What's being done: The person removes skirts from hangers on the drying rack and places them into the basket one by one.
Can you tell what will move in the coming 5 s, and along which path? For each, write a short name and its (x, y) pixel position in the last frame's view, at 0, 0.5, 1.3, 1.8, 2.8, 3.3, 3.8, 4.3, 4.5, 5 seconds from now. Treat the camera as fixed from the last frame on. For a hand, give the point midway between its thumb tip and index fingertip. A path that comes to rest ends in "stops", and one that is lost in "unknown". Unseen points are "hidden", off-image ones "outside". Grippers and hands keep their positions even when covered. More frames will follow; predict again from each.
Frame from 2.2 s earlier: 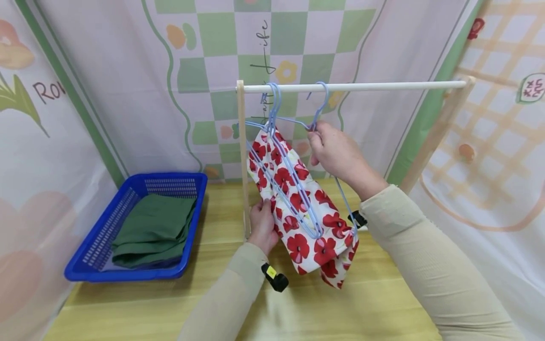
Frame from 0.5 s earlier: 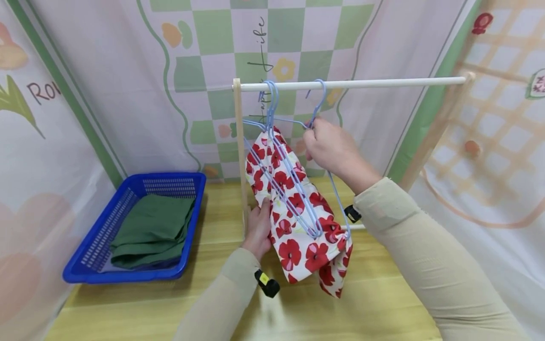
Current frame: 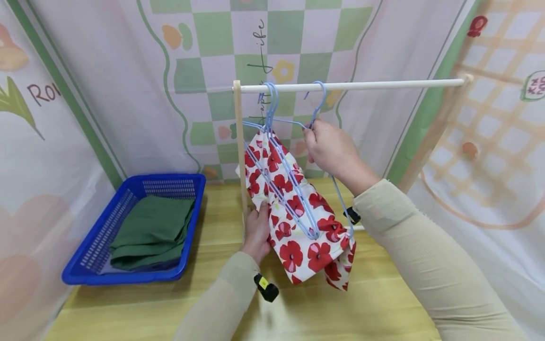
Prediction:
white skirt with red flowers: (295, 210) (295, 211) (297, 213) (299, 213) (302, 213) (307, 212) (308, 211) (309, 207) (310, 207) (313, 210)
light blue wire hanger: (315, 152) (316, 152) (319, 152) (322, 152) (326, 152) (329, 151) (330, 151) (332, 151) (332, 151) (338, 150)
left hand: (279, 200) (277, 205) (273, 211) (271, 213) (269, 216) (268, 221) stops
right hand: (316, 135) (318, 134) (321, 134) (324, 133) (328, 131) (330, 132) (331, 131) (333, 130) (334, 130) (339, 130)

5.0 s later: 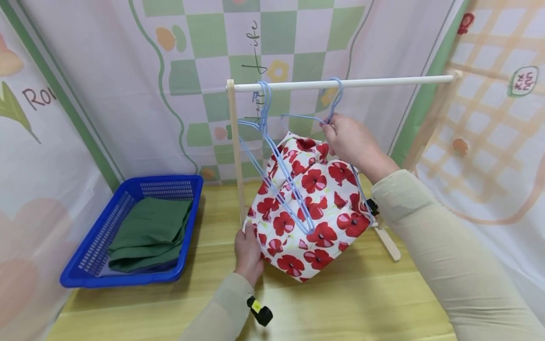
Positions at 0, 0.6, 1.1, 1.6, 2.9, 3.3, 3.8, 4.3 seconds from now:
white skirt with red flowers: (309, 207) (311, 208) (312, 208) (313, 207) (294, 237) (294, 237) (290, 237) (283, 240)
left hand: (262, 222) (261, 224) (261, 223) (261, 223) (262, 224) (268, 215) (272, 209) (271, 205)
right hand: (332, 128) (336, 129) (338, 128) (341, 128) (345, 125) stops

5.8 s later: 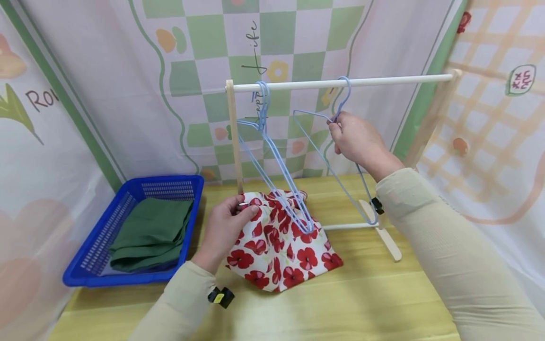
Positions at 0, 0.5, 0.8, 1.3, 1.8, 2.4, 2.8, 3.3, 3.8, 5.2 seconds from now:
white skirt with red flowers: (280, 242) (275, 243) (271, 242) (263, 243) (257, 246) (247, 252) (238, 254) (228, 260) (222, 258) (207, 243)
light blue wire hanger: (336, 152) (333, 153) (331, 154) (329, 154) (328, 154) (327, 154) (326, 154) (325, 155) (323, 156) (307, 160)
left hand: (266, 203) (263, 203) (260, 201) (258, 201) (251, 195) (245, 190) (238, 182) (238, 178) (238, 172) (232, 166)
right hand: (340, 124) (337, 124) (336, 124) (333, 125) (332, 125) (331, 124) (330, 124) (328, 125) (326, 125) (308, 133)

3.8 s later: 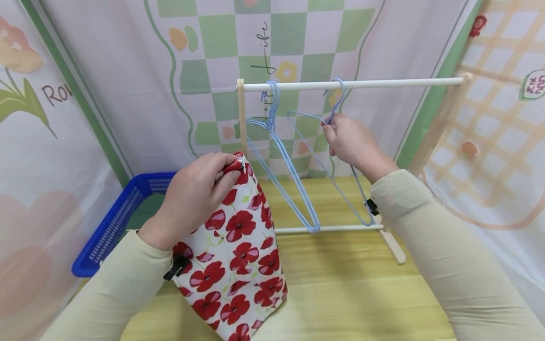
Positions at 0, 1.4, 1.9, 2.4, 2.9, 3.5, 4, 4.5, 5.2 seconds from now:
white skirt with red flowers: (232, 252) (218, 237) (211, 232) (209, 236) (207, 229) (197, 219) (188, 202) (188, 183) (166, 187)
light blue wire hanger: (330, 155) (315, 159) (312, 159) (310, 160) (309, 159) (307, 159) (307, 160) stops
left hand: (249, 169) (244, 163) (238, 162) (234, 171) (227, 172) (213, 158) (201, 138) (193, 121) (154, 129)
right hand: (334, 125) (317, 133) (313, 134) (311, 134) (310, 135) (309, 133) (307, 133) stops

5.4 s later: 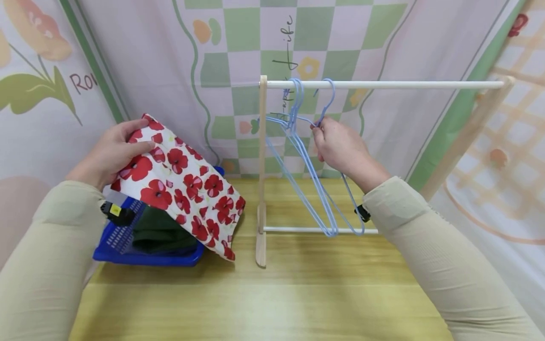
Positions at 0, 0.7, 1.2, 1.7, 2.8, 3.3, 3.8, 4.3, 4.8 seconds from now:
white skirt with red flowers: (179, 185) (172, 198) (166, 201) (163, 204) (166, 214) (176, 216) (184, 212) stops
left hand: (165, 130) (140, 156) (128, 158) (125, 162) (161, 170) (189, 181) (205, 188) (214, 199) (216, 202)

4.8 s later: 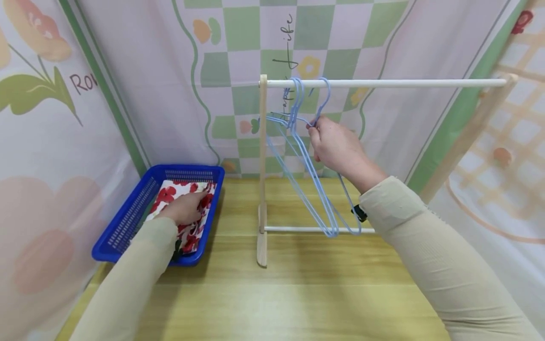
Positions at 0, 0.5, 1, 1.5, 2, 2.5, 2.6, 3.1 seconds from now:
left hand: (217, 202) (217, 211) (220, 207) (221, 204) (222, 203) (230, 197) (232, 194) unknown

